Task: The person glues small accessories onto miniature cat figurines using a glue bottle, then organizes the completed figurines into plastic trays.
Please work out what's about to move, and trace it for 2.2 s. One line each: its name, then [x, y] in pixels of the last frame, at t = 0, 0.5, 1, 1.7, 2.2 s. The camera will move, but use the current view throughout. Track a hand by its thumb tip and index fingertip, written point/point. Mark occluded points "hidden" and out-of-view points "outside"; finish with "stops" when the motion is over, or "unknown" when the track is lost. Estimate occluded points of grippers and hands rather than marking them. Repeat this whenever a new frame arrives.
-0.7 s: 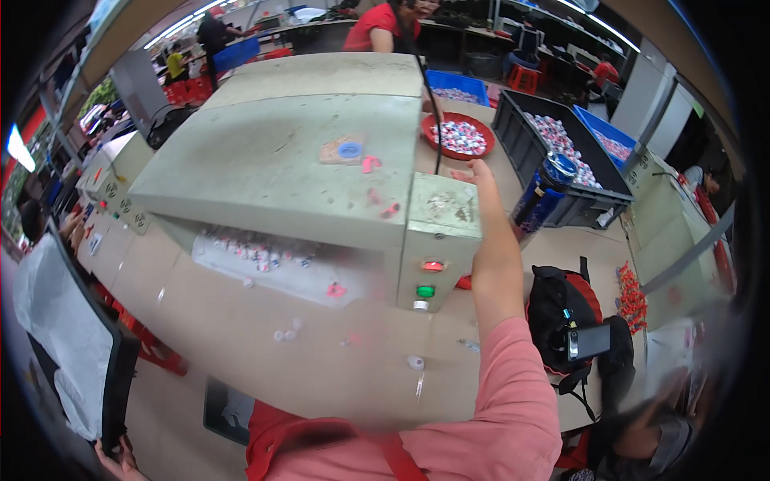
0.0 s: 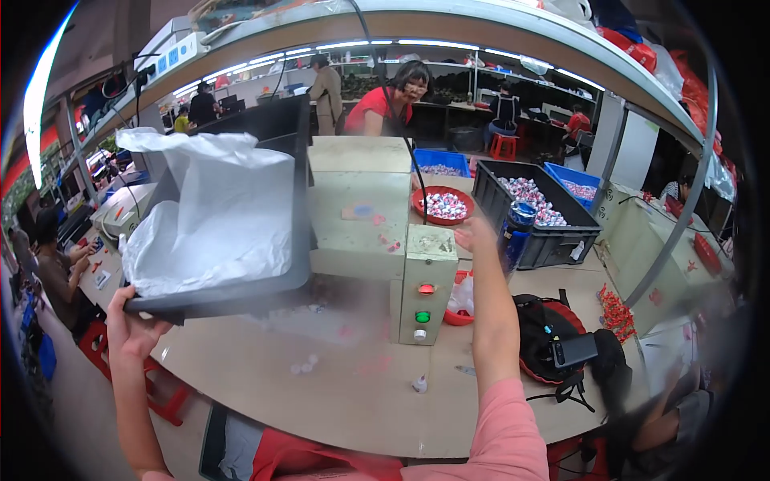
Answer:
black plastic tray with white liner: [219, 214] [278, 148] [302, 136] [306, 142] [306, 142]
red basket of cat figurines: [443, 206] [440, 199] [437, 179] hidden hidden
left hand: [126, 290]/[143, 283] [216, 161]/[219, 175] [283, 133]/[279, 159] [282, 169]/[276, 152] [290, 298]/[292, 279]
right hand: [461, 218]/[459, 220] [457, 214]/[456, 216] [464, 213]/[469, 220] [457, 201]/[459, 206] [380, 269]/[377, 226]

